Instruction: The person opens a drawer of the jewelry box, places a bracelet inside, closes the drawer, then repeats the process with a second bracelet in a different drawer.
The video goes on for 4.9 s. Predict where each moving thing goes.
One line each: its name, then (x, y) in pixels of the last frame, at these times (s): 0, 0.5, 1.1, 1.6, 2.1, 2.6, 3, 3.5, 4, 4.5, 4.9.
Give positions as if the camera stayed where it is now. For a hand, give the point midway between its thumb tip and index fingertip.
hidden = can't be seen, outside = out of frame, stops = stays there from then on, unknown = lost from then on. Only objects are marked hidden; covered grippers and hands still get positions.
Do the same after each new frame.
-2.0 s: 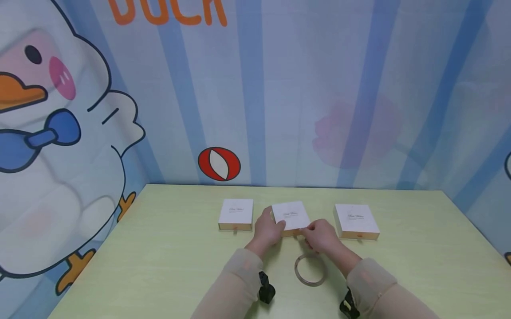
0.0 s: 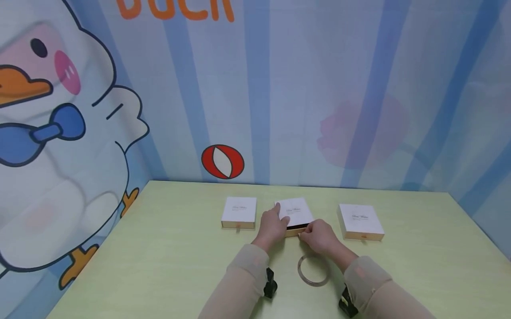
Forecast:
right hand: (298, 232) (298, 234) (299, 236) (299, 237) (300, 239) (301, 240) (302, 240) (302, 240) stops

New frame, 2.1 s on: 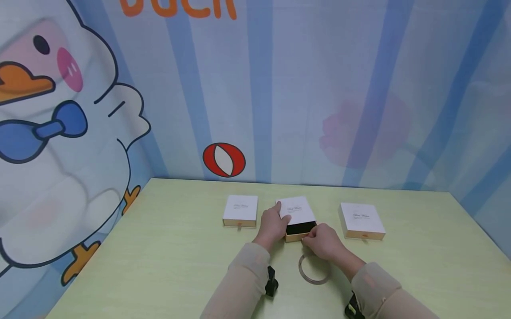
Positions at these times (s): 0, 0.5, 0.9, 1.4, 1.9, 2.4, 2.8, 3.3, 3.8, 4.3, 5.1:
right hand: (301, 238) (302, 238) (303, 239) (303, 239) (304, 240) (304, 242) (304, 243) (305, 244) (305, 245) stops

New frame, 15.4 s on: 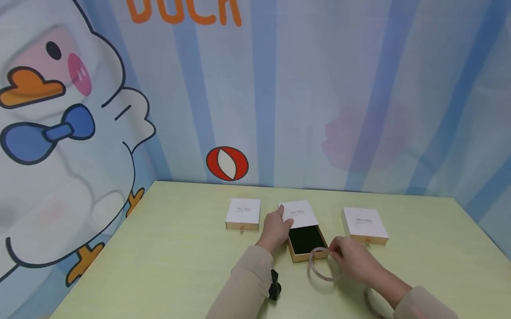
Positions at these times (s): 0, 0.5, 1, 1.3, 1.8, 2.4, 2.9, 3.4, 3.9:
translucent gray bangle bracelet: (325, 264) (324, 260) (323, 256) (322, 253) (320, 252) (318, 248) (317, 246) (316, 244) (315, 242)
right hand: (324, 247) (323, 244) (322, 241) (322, 239) (320, 238) (319, 236) (319, 235) stops

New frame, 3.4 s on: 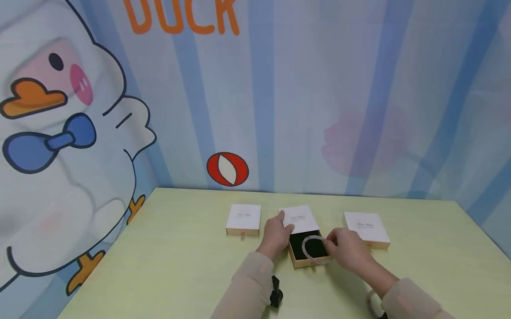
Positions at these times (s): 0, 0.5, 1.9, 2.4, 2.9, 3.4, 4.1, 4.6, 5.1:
translucent gray bangle bracelet: (317, 249) (316, 247) (314, 247) (314, 247) (313, 247) (313, 247) (310, 246) stops

